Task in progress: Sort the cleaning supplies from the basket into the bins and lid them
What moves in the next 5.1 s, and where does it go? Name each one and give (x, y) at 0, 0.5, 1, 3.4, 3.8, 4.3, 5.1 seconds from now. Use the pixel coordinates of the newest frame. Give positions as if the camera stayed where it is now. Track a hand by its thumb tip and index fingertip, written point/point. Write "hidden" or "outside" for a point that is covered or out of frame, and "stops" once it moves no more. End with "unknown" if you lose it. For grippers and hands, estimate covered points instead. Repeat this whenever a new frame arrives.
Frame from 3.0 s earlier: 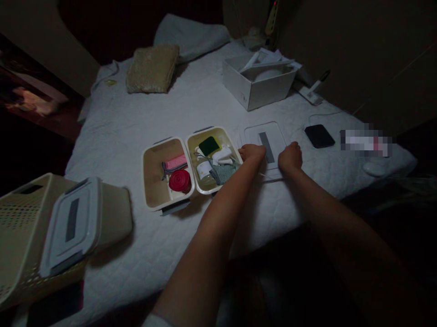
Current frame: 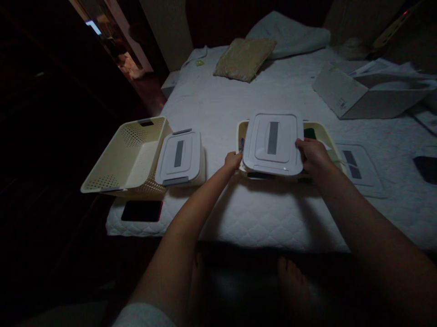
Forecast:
white bin lid with grey handle: (273, 141) (276, 135) (260, 165) (246, 177) (244, 177) stops
cream bin with red and pink supplies: (263, 159) (256, 156) (245, 190) stops
left hand: (244, 156)/(244, 157) (233, 158)/(235, 160) (225, 186)/(228, 190) (221, 175)/(222, 178) (220, 175)/(222, 179) (224, 194)/(223, 180) (226, 214)/(234, 212)
right hand: (294, 142)/(296, 138) (299, 139)/(297, 136) (280, 166)/(281, 163) (268, 175)/(268, 173) (268, 176)/(269, 176) (260, 198)/(260, 179) (258, 222)/(251, 214)

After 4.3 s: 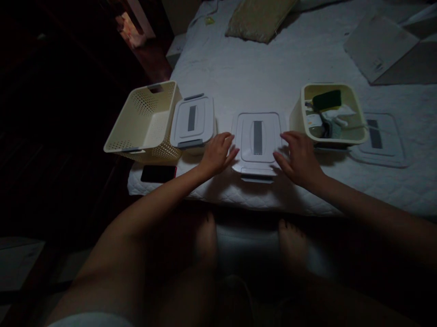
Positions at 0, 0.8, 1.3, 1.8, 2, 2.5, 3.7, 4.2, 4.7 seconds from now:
left hand: (238, 153)/(237, 142) (238, 174)/(246, 173) (243, 180)/(246, 171) (243, 182)/(244, 170) (244, 181)/(244, 171) (244, 179)/(244, 173) (255, 114)/(252, 111) (250, 108)/(248, 113) (245, 112)/(248, 115)
right hand: (275, 156)/(276, 138) (269, 180)/(263, 174) (265, 183)/(266, 171) (266, 183)/(267, 172) (266, 182)/(267, 173) (266, 180)/(267, 174) (267, 111)/(272, 109) (261, 108)/(270, 109) (258, 112)/(265, 119)

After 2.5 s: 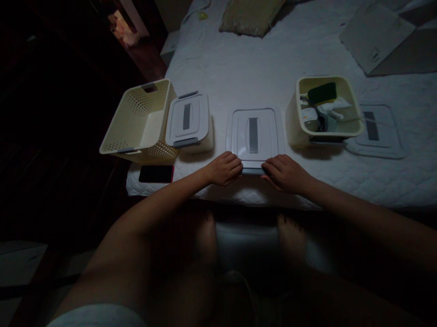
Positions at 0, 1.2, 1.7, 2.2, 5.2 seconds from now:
left hand: (240, 175)/(240, 169) (250, 110)/(247, 107) (244, 103)/(243, 109) (240, 108)/(243, 111) (219, 148)/(216, 154)
right hand: (262, 175)/(263, 170) (261, 106)/(267, 104) (256, 103)/(265, 104) (253, 108)/(261, 115) (238, 117)/(245, 116)

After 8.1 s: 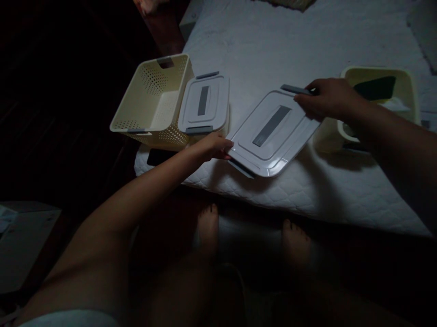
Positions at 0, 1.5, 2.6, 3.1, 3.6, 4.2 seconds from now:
white bin lid with grey handle: (272, 128) (277, 124) (277, 118) stops
left hand: (234, 146)/(232, 142) (246, 139)/(244, 137) (255, 158)/(252, 142) (252, 157)/(259, 152) (253, 161)/(260, 150) (255, 162)/(260, 151)
right hand: (295, 99)/(304, 102) (293, 141)/(297, 141) (287, 159)/(290, 145) (279, 161)/(276, 153) (277, 163)/(281, 153) (276, 165)/(283, 157)

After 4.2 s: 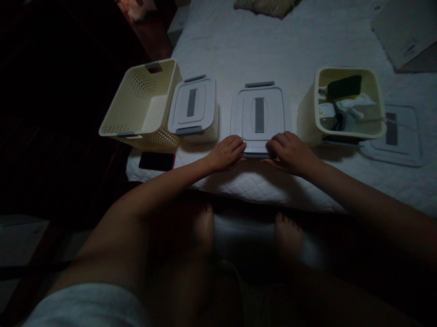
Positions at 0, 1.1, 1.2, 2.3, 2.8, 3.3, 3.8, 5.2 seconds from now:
white bin lid with grey handle: (259, 117) (259, 115) (258, 114) (254, 96) (239, 102) stops
cream bin with red and pink supplies: (259, 133) (258, 131) (258, 130) (255, 114) (240, 118) stops
white bin lid with grey handle: (394, 133) (394, 133) (394, 133) (394, 133) (394, 133) (394, 133) (394, 133) (382, 132)
left hand: (243, 158)/(247, 147) (244, 149)/(245, 140) (242, 146)/(240, 134) (237, 127)/(237, 125) (224, 126)/(226, 126) (239, 151)/(238, 156) (358, 107)/(363, 101) unknown
right hand: (262, 159)/(268, 152) (267, 147)/(269, 142) (271, 139)/(272, 132) unknown

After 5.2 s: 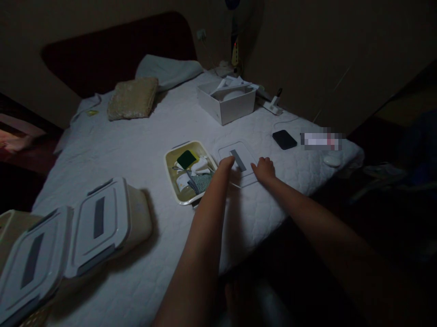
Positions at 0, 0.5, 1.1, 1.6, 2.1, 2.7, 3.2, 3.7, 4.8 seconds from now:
white bin lid with grey handle: (240, 163) (242, 160) (227, 120) (191, 115) (209, 121) (204, 120) (199, 128) (196, 136) (201, 159)
thin white-handled brush: (231, 183) (231, 183) (231, 183) (231, 183) (231, 183) (224, 184) (182, 189) hidden hidden
right hand: (252, 164)/(258, 162) (258, 157)/(261, 158) (250, 123)/(252, 123) (216, 114)/(219, 119) (229, 123)/(227, 128) (223, 122)/(221, 127) (218, 131)/(215, 136) (214, 138)/(211, 142) (214, 158)/(213, 159)

